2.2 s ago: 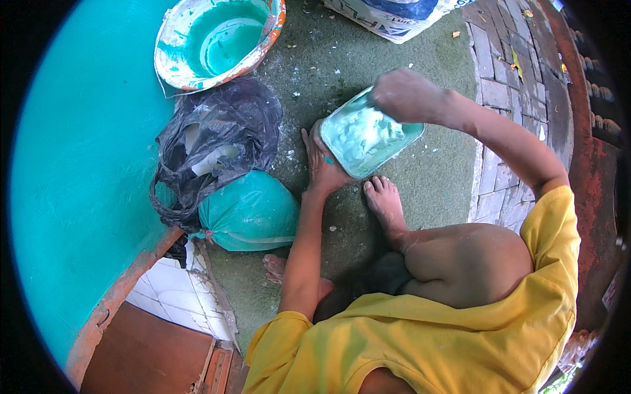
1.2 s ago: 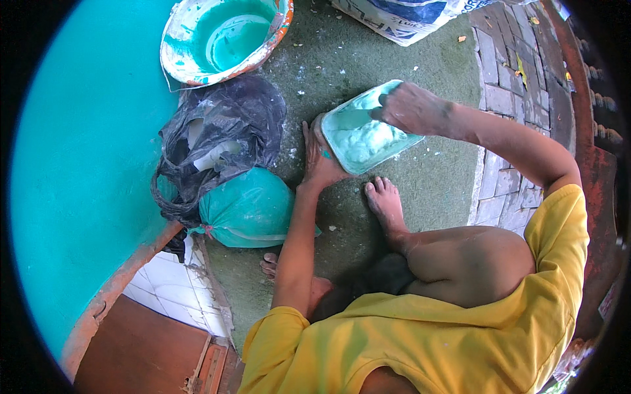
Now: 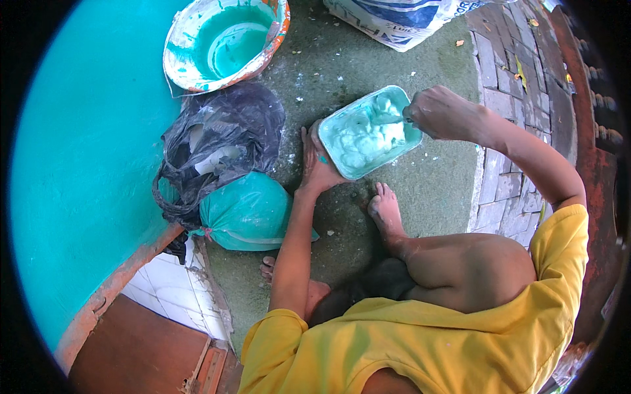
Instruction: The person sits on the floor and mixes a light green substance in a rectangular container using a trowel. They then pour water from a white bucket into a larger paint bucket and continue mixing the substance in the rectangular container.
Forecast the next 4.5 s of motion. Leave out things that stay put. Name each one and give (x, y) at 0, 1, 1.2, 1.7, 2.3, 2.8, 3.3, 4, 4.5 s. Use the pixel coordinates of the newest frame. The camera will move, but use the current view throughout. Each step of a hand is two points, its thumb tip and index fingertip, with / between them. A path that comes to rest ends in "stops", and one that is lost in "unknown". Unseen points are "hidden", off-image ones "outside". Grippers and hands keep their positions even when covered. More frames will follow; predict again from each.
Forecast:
narrow metal trowel: (396, 118) (380, 117) (382, 117) (370, 120) (381, 123) (373, 125) (385, 108) (378, 112) (391, 112)
right hand: (419, 117)/(419, 114) (400, 124)/(399, 123) (405, 121)/(402, 119) (388, 124)/(386, 122) (402, 129)/(401, 127) (395, 136)/(394, 136) (400, 114)/(399, 111) (401, 120)/(403, 118) (408, 117)/(409, 114)

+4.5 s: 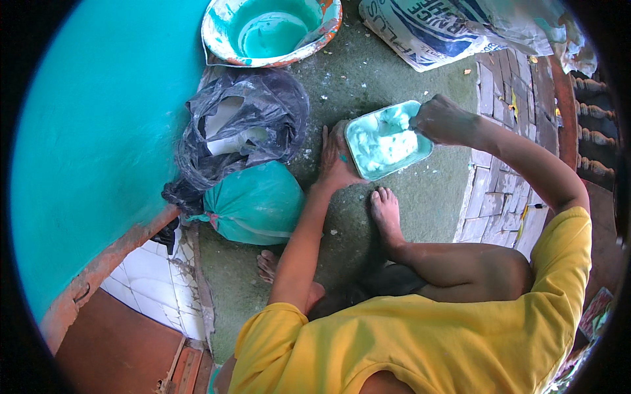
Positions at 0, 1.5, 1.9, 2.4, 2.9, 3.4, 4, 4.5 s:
narrow metal trowel: (407, 123) (423, 152) (421, 161) (402, 179) (413, 167) (414, 150) (398, 154) (425, 123)
left hand: (369, 177)/(343, 125) (382, 173)/(348, 123) (389, 180)/(359, 129) (384, 182)/(352, 136) (375, 184)/(343, 138) (370, 185)/(347, 139) unknown
right hand: (422, 130)/(423, 128) (429, 155)/(434, 158) (426, 165)/(430, 169) (406, 173)/(410, 186) (426, 168)/(421, 179) (419, 154)/(428, 159) (409, 156)/(419, 155) (446, 142)/(444, 140)

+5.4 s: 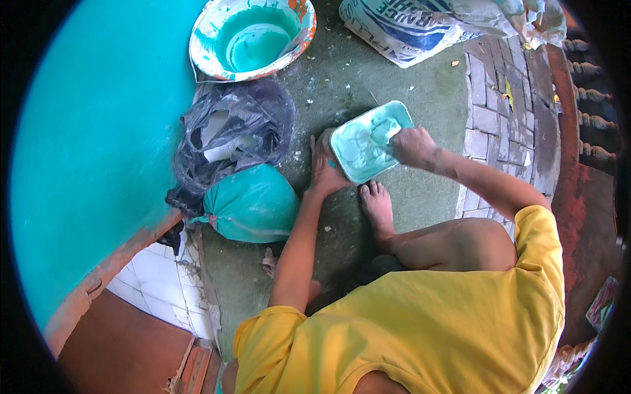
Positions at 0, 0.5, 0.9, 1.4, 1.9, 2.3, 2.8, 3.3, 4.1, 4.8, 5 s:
narrow metal trowel: (385, 149) (381, 152) (377, 151) (394, 132) (398, 138) (382, 150) (408, 121) (409, 149) (396, 171) (401, 154) (415, 149)
left hand: (360, 181)/(329, 132) (360, 178)/(333, 132) (357, 181)/(325, 134) (358, 180)/(326, 133) (359, 179)/(327, 132) (358, 178)/(331, 131) (360, 177)/(330, 132) (376, 172)/(336, 128) unknown
right hand: (395, 148)/(401, 147) (394, 161)/(395, 160) (396, 152)/(400, 147) (408, 138)/(415, 137) (416, 138)/(416, 135) (397, 170)/(396, 168) (421, 128)/(422, 126) (411, 154)/(425, 152) (401, 177)/(409, 182) (412, 156)/(413, 169) (424, 155)/(432, 163)

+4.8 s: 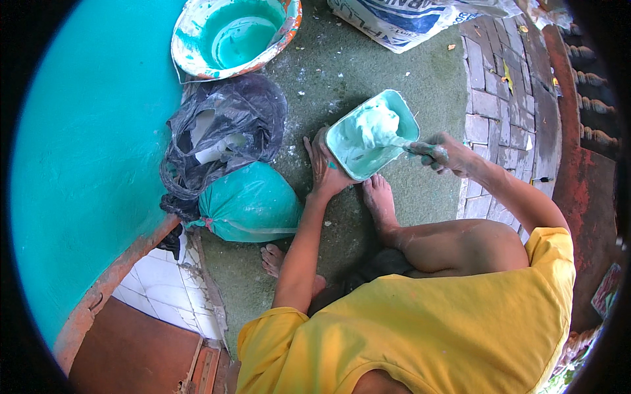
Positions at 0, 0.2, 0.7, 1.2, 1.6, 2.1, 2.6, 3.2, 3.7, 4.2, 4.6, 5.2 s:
narrow metal trowel: (402, 144) (417, 138) (393, 139) (389, 138) (404, 129) (388, 153) (411, 100) (420, 137) (409, 136) (409, 122) (407, 117) (387, 148)
left hand: (366, 173)/(329, 131) (366, 173)/(328, 129) (362, 171)/(326, 123) (359, 172)/(328, 123) (358, 171)/(324, 122) (372, 162)/(332, 118) (365, 162)/(334, 113) (372, 161)/(335, 113) (359, 172)/(322, 127) stops
right hand: (413, 146)/(415, 159) (426, 144)/(434, 152) (402, 148)/(402, 144) (393, 139)/(408, 135) (425, 131)/(432, 128) (405, 163)/(402, 162) (429, 110)/(426, 104) (425, 142)/(436, 144) (417, 144)/(429, 145) (419, 124)/(431, 125) (416, 122)/(426, 122) (401, 156)/(402, 157)

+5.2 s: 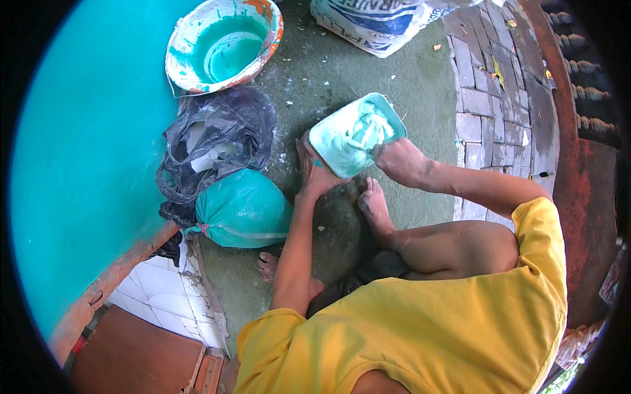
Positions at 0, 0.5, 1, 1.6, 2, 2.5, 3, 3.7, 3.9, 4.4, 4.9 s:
narrow metal trowel: (375, 151) (386, 126) (390, 148) (380, 146) (396, 128) (393, 152) (421, 144) (412, 175) (430, 169) (380, 129) (387, 123)
left hand: (348, 177)/(313, 133) (348, 176)/(315, 131) (350, 175)/(315, 131) (347, 177)/(314, 132) (349, 173)/(311, 132) (366, 162)/(321, 132) (361, 167)/(319, 135) (357, 173)/(323, 141) (350, 169)/(318, 134) (312, 172)/(291, 131) (312, 100)/(304, 64)
right hand: (388, 158)/(390, 159) (407, 132)/(406, 131) (399, 151)/(408, 150) (382, 148)/(394, 144) (415, 140)/(417, 133) (420, 178)/(411, 156) (450, 166)/(445, 157) (432, 183)/(427, 195) (450, 179)/(444, 187) (404, 134)/(398, 124) (426, 105)/(432, 110)

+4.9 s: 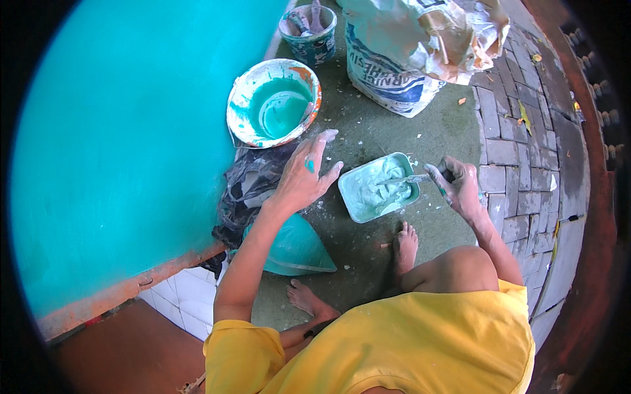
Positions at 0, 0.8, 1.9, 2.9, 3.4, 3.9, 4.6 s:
cream plastic water dipper: hidden hidden outside outside outside (257, 25) (262, 32)
left hand: (339, 164)/(334, 135) (157, 94)/(190, 120) (404, 238)/(381, 237) (328, 120)/(308, 117) (303, 116)/(297, 114) (289, 107)/(275, 110) (296, 104)/(295, 113)

